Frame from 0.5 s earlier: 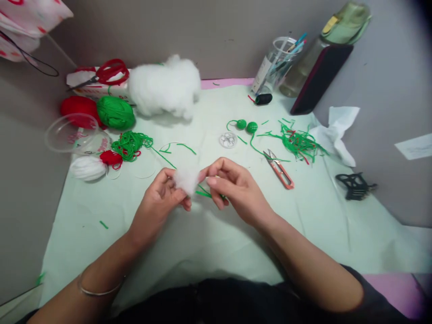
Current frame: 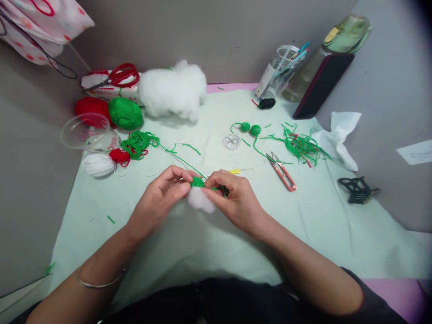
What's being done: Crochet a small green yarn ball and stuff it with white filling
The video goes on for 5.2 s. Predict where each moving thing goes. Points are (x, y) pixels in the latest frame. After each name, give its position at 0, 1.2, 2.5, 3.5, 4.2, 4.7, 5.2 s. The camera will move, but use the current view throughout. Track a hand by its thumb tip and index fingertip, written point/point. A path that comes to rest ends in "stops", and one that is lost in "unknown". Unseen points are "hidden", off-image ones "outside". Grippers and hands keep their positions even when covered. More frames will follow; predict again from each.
tuft of white filling: (200, 200) (197, 195) (189, 185) (191, 186) (196, 192) stops
right hand: (202, 189)/(209, 196) (196, 195)/(207, 202) (194, 199)/(200, 205) (197, 193)/(209, 200) (196, 191)/(208, 201) (193, 196)/(200, 206) (195, 196)/(203, 202)

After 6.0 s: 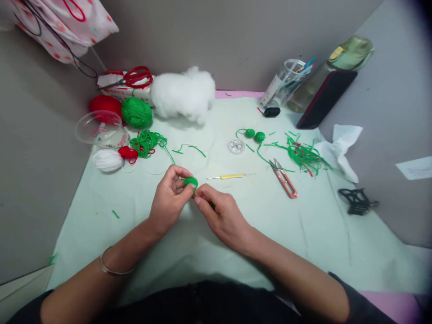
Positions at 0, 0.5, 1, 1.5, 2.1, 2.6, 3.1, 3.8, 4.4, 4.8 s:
small green crocheted ball: (191, 183) (177, 166) (191, 175) (192, 177) (195, 178) (195, 186) (184, 172) (195, 179) (198, 183) (187, 174)
tuft of white filling: (192, 188) (182, 172) (192, 181) (194, 184) (196, 185) (191, 182) (187, 178) (196, 185) stops
yellow crochet hook: (232, 176) (229, 178) (215, 197) (214, 204) (217, 202) (209, 209) (216, 235) (221, 207) (223, 213) (224, 217)
left hand: (199, 182)/(188, 177) (182, 168)/(177, 161) (195, 178)/(196, 169) (197, 180)/(197, 170) (195, 182)/(199, 173) (195, 188)/(202, 183) (190, 173)/(187, 166) (201, 182)/(196, 174) (202, 185)/(200, 182) (190, 176)/(193, 166)
right hand: (197, 198)/(193, 207) (229, 180)/(220, 181) (207, 185)/(200, 192) (201, 187)/(197, 200) (204, 185)/(202, 197) (199, 205)/(203, 215) (193, 216)/(190, 234) (203, 188)/(202, 201) (203, 192)/(202, 205) (196, 206)/(193, 226)

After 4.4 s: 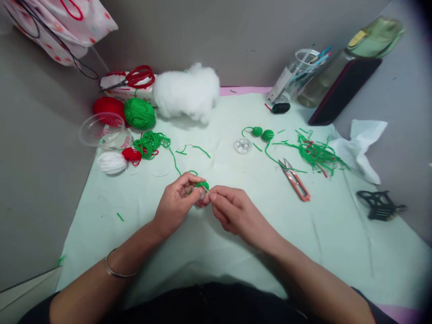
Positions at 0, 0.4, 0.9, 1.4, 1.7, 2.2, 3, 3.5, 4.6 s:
small green crocheted ball: (203, 186) (191, 177) (198, 181) (202, 185) (207, 188) (202, 191) (202, 193) (203, 186) (205, 186)
tuft of white filling: (200, 188) (200, 188) (199, 187) (206, 192) (207, 194) hidden hidden hidden hidden
yellow crochet hook: (229, 220) (231, 226) (238, 197) (243, 177) stops
left hand: (207, 189)/(205, 185) (194, 179)/(197, 169) (199, 181)/(196, 173) (206, 188)/(201, 180) (209, 191)/(205, 182) (207, 190)/(200, 191) (209, 191)/(197, 190) (208, 189)/(201, 180) (189, 181)/(196, 164)
right hand: (207, 196)/(207, 210) (200, 214)/(198, 235) (221, 187)/(218, 167) (224, 180)/(227, 188) (207, 194)/(222, 209) (208, 203)/(212, 218) (208, 203)/(213, 219) (206, 191)/(211, 210) (197, 105)/(200, 103)

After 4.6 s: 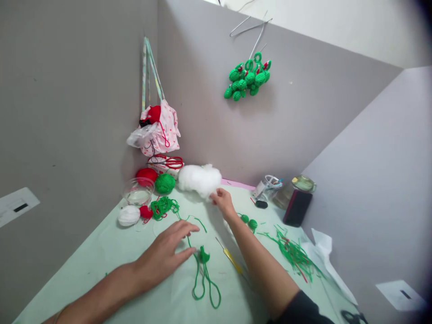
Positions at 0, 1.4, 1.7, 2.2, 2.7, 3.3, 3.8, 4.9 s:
small green crocheted ball: (204, 256) (199, 251) (208, 242) (200, 224) (200, 229) (204, 228) (203, 233) (204, 228)
tuft of white filling: hidden (192, 220) (196, 233) (187, 226) (189, 229) (193, 220) (200, 229) (200, 239)
left hand: (193, 248)/(201, 234) (193, 214)/(198, 211) (201, 223)/(202, 227) (200, 225)/(195, 222) (202, 229)/(197, 232) (196, 219)/(198, 211) (196, 229)/(205, 226) (202, 226)/(196, 230)
right hand: (207, 190)/(208, 189) (203, 258)/(199, 241) (210, 247)/(206, 237) (198, 233)/(196, 230) (207, 228)/(208, 222) (203, 224)/(202, 224) (201, 227)/(198, 227) (201, 238)/(202, 220)

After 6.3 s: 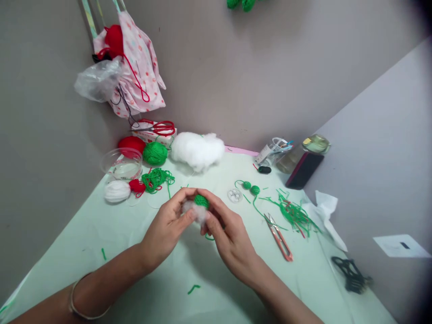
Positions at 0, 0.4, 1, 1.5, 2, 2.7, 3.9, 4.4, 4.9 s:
tuft of white filling: (195, 212) (195, 210) (208, 215) (202, 210) (192, 211) (197, 215) (199, 216) (203, 218) (195, 214)
left hand: (200, 204)/(203, 195) (200, 206)/(205, 200) (208, 212)/(211, 210) (204, 203)/(194, 206) (201, 202)/(204, 208) (203, 204)/(191, 209) (202, 208)/(203, 203) (206, 207)/(207, 203) (196, 204)/(197, 204)
right hand: (205, 214)/(196, 190) (200, 212)/(196, 188) (203, 212)/(201, 197) (206, 209)/(199, 193) (197, 226)/(191, 201) (203, 212)/(201, 210) (203, 210)/(207, 212) (207, 215)/(207, 214) (194, 212)/(202, 215)

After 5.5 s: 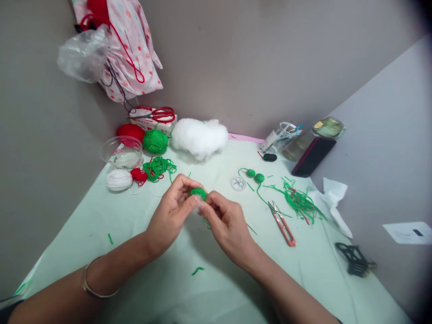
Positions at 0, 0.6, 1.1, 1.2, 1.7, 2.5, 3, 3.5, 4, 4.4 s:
left hand: (202, 193)/(201, 191) (206, 194)/(203, 191) (200, 188)/(203, 196) (204, 191)/(204, 193) (205, 195)/(201, 195) (202, 192)/(206, 195) (207, 196)/(203, 195) (206, 196)/(204, 194) (209, 199)/(206, 196) (205, 192)/(206, 188)
right hand: (199, 203)/(210, 219) (204, 197)/(213, 215) (203, 199)/(210, 218) (205, 196)/(212, 215) (202, 197)/(206, 220) (202, 202)/(212, 223) (203, 204)/(201, 225) (204, 202)/(208, 220) (202, 222)/(198, 235) (235, 212)/(230, 204)

